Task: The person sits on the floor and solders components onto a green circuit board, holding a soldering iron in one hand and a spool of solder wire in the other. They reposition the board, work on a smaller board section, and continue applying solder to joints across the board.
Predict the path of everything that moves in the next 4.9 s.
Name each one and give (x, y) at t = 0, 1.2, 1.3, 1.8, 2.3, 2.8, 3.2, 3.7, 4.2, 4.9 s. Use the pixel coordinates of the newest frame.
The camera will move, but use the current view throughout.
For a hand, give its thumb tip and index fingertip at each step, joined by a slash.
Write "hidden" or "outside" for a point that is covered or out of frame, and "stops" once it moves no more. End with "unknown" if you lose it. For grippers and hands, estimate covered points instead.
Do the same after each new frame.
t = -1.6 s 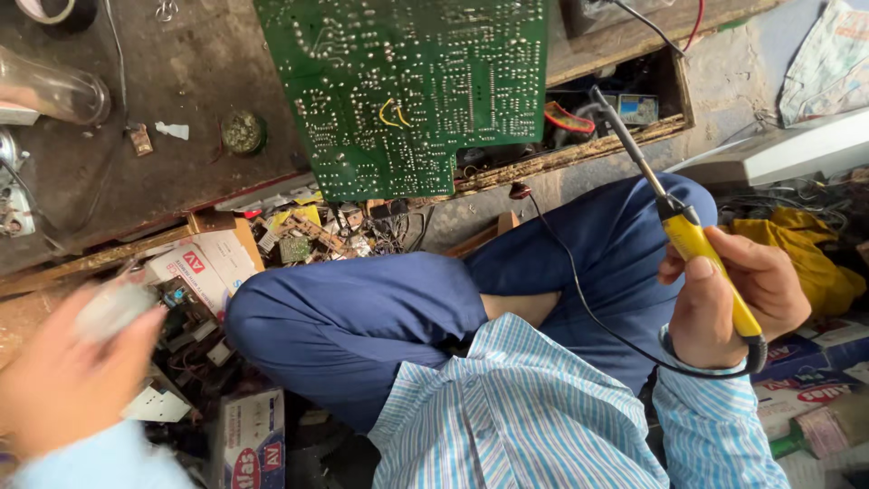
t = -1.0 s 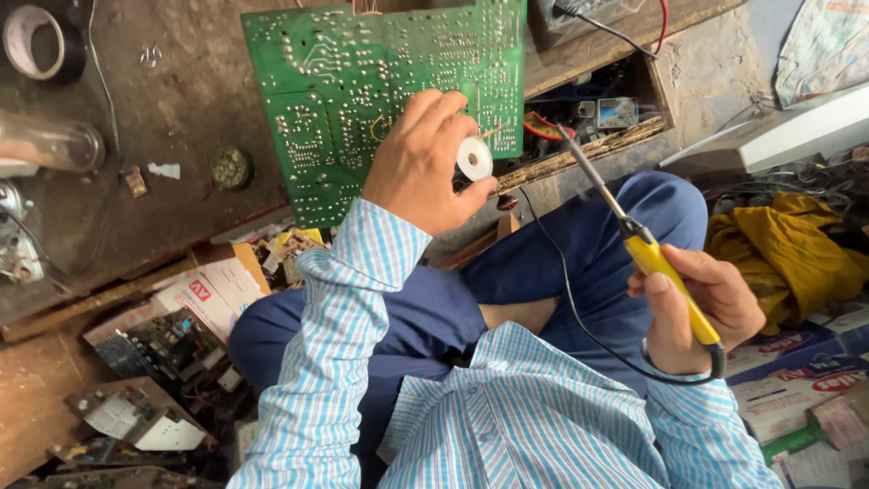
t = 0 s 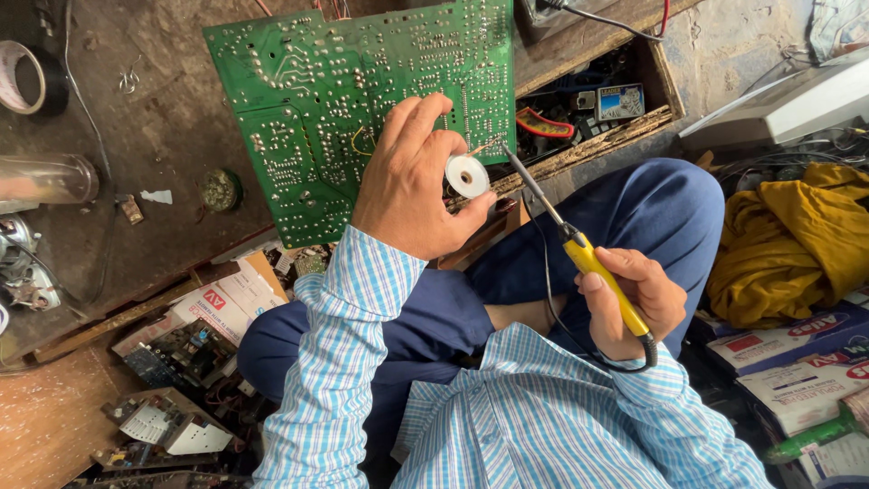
yellow-handled soldering iron: (580, 249) (578, 243) (575, 242) (569, 244) (563, 239) (565, 238) (566, 236) (566, 233) stops
right hand: (593, 270)/(602, 252) (592, 264)/(600, 247) (589, 261)/(597, 245) (581, 262)/(593, 244) (574, 258)/(585, 239) (576, 255)/(585, 233) (577, 257)/(588, 235) (578, 251)/(587, 231) (575, 250)/(586, 228) (582, 249)/(591, 229)

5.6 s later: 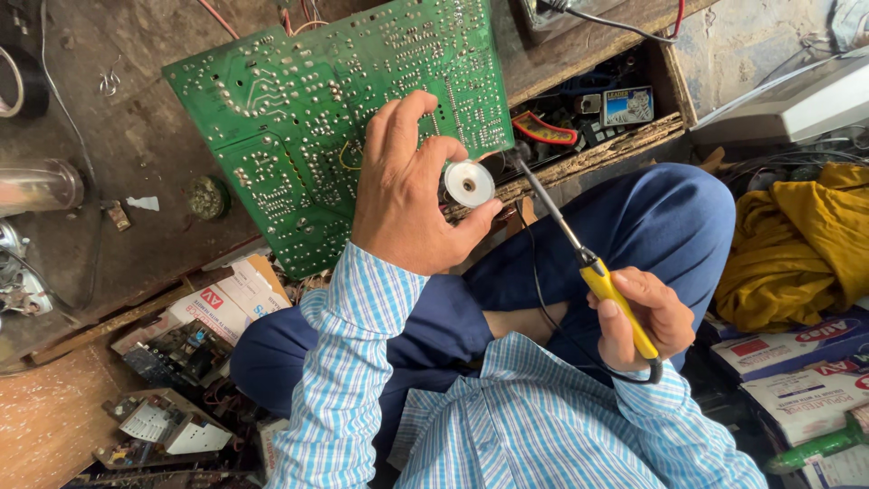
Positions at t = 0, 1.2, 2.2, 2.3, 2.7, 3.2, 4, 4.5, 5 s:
large green circuit board: (346, 120) (345, 121) (345, 121) (345, 122) (347, 122) (345, 123) (340, 127) (334, 144) (334, 144)
yellow-handled soldering iron: (596, 274) (577, 247) (576, 239) (576, 240) (577, 239) (576, 239) (641, 284) (655, 258) (691, 280)
small white wire spool: (468, 185) (471, 177) (471, 173) (471, 174) (471, 174) (471, 176) (450, 197) (438, 207) (424, 217)
left hand: (493, 203)/(455, 164) (495, 196)/(457, 152) (495, 192)/(457, 148) (495, 192)/(458, 148) (496, 192)/(459, 148) (495, 196)/(457, 152) (454, 231)/(422, 185) outside (430, 257)/(397, 212)
right hand: (612, 297)/(622, 275) (593, 268)/(601, 249) (591, 261)/(598, 241) (591, 260)/(597, 241) (593, 259)/(598, 240) (593, 260)/(596, 241) (671, 314)/(671, 293) (682, 291)/(680, 270) (725, 316)/(722, 300)

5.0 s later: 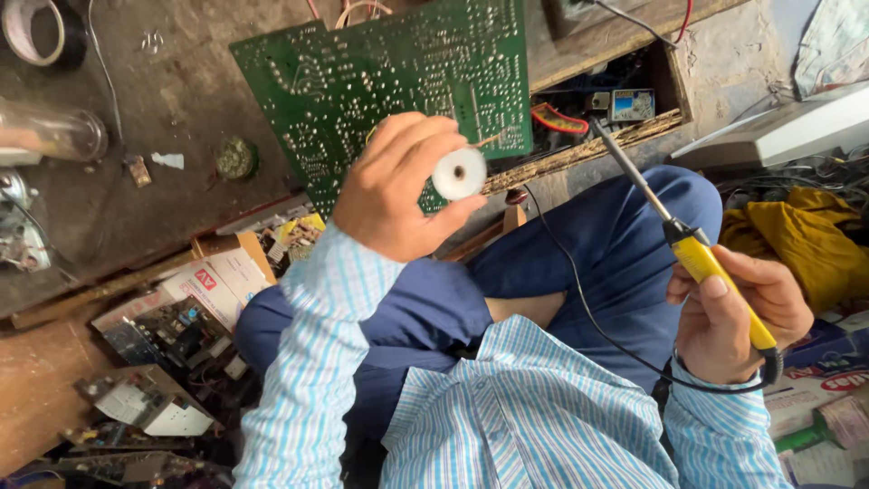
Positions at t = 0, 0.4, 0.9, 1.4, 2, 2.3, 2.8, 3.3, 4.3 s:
large green circuit board: (388, 98) (405, 74) (404, 80) (400, 78) (395, 84) stops
yellow-handled soldering iron: (690, 250) (664, 246) (595, 256) (582, 243) (571, 232) (572, 223) (573, 219) stops
small white wire spool: (459, 173) (497, 157) (494, 160) (494, 160) (498, 151) (501, 143) stops
left hand: (459, 213)/(437, 164) (502, 188)/(491, 134) (505, 185)/(493, 130) (511, 185)/(495, 130) (513, 173)/(497, 121) (515, 168)/(499, 116) stops
right hand: (720, 278)/(716, 269) (687, 270)/(690, 259) (610, 276)/(620, 259) (596, 262)/(607, 246) (583, 251)/(593, 234) (585, 242)/(593, 227) stops

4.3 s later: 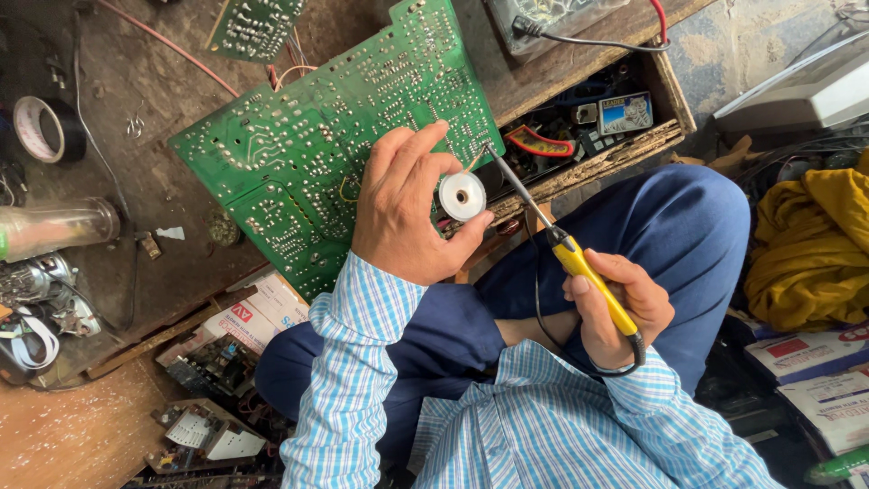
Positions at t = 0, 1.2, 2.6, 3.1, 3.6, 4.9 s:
large green circuit board: (345, 149) (344, 149) (351, 143) (364, 160) (364, 160) (373, 179)
yellow-handled soldering iron: (566, 251) (564, 253) (666, 306) outside hidden hidden
small white wire spool: (462, 196) (457, 195) (457, 200) (286, 229) (154, 251) (130, 173)
left hand: (480, 217)/(453, 171) (478, 210)/(450, 172) (464, 238)/(434, 197) unknown
right hand: (582, 277)/(590, 255) (581, 276)/(588, 260) (703, 326)/(700, 307) outside/(860, 302) (697, 472)/(753, 437) (527, 219)/(522, 192)

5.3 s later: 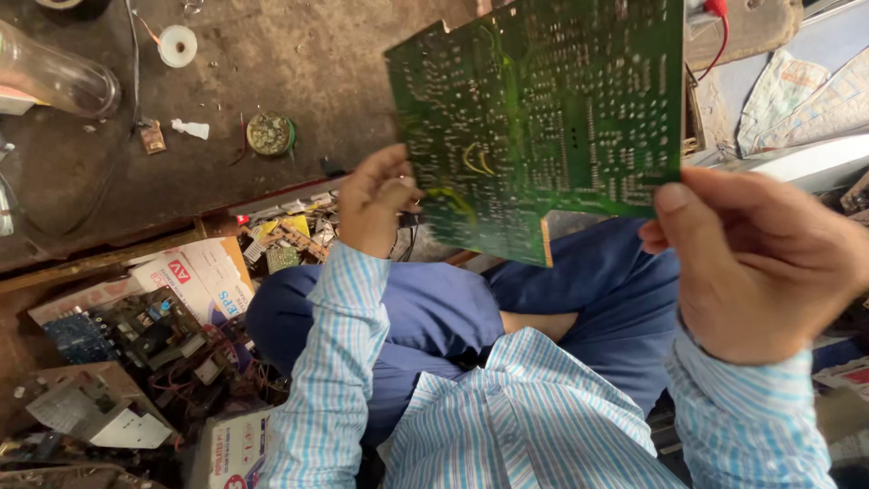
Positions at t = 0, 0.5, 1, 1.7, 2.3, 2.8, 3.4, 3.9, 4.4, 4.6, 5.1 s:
large green circuit board: (536, 122) (370, 101) (321, 133) (301, 131) (259, 87) (250, 75) stops
metal tweezers: hidden hidden hidden (565, 179) (275, 152) (260, 140) (260, 147) (249, 143) (250, 147) stops
left hand: (405, 178)/(404, 143) (349, 204)/(311, 156) (244, 185)/(232, 134) (214, 194)/(204, 145) (187, 158)/(194, 118) (182, 143)/(184, 108) (180, 129)/(187, 111) (179, 132)/(188, 114) stops
right hand: (665, 189)/(672, 179) (429, 294)/(413, 244) (565, 132)/(576, 116) (555, 209)/(542, 176) (304, 170)/(295, 141) (289, 159)/(279, 125) (287, 163)/(275, 133) (290, 165)/(274, 132) (282, 165)/(276, 139) stops

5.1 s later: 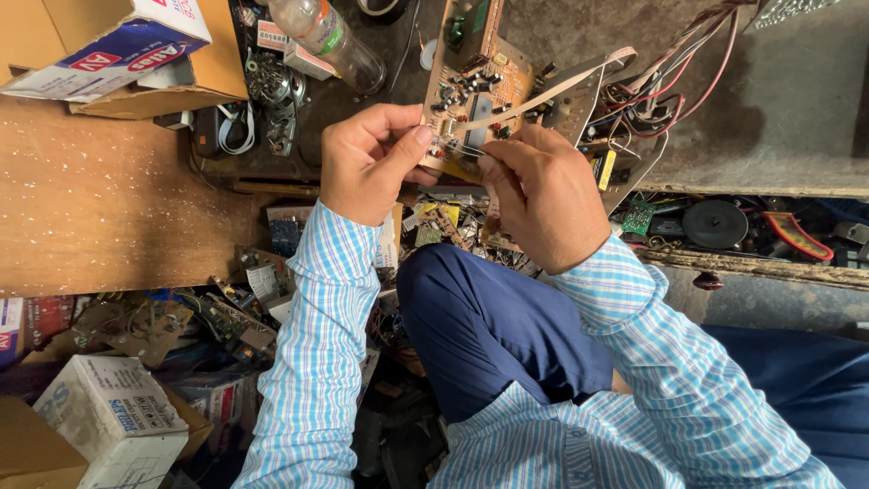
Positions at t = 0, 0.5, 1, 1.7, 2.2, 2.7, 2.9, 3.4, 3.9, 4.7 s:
large green circuit board: (485, 98) (508, 117) (602, 75) (619, 74) (619, 76) (603, 156) (632, 73) (627, 64) (618, 67) (620, 55)
metal tweezers: (471, 151) (641, 126) (837, 54) (735, 82) (678, 35) (640, 18) outside (728, 145) (669, 178) (812, 62)
left hand: (424, 129)/(433, 114) (478, 124)/(451, 90) (595, 134)/(570, 104) (622, 145)/(590, 109) (622, 147)/(600, 107) (630, 146)/(606, 111) (647, 150)/(611, 104) (620, 172)/(607, 111) (606, 184)/(597, 121) (617, 154)/(599, 99)
right hand: (485, 167)/(484, 150) (640, 157)/(628, 119) (755, 97)/(794, 51) (656, 123)/(708, 77) (622, 125)/(662, 53) (610, 123)/(625, 51) (711, 80)/(762, 4) (630, 155)/(632, 131) (617, 161)/(617, 135) (712, 105)/(736, 79)

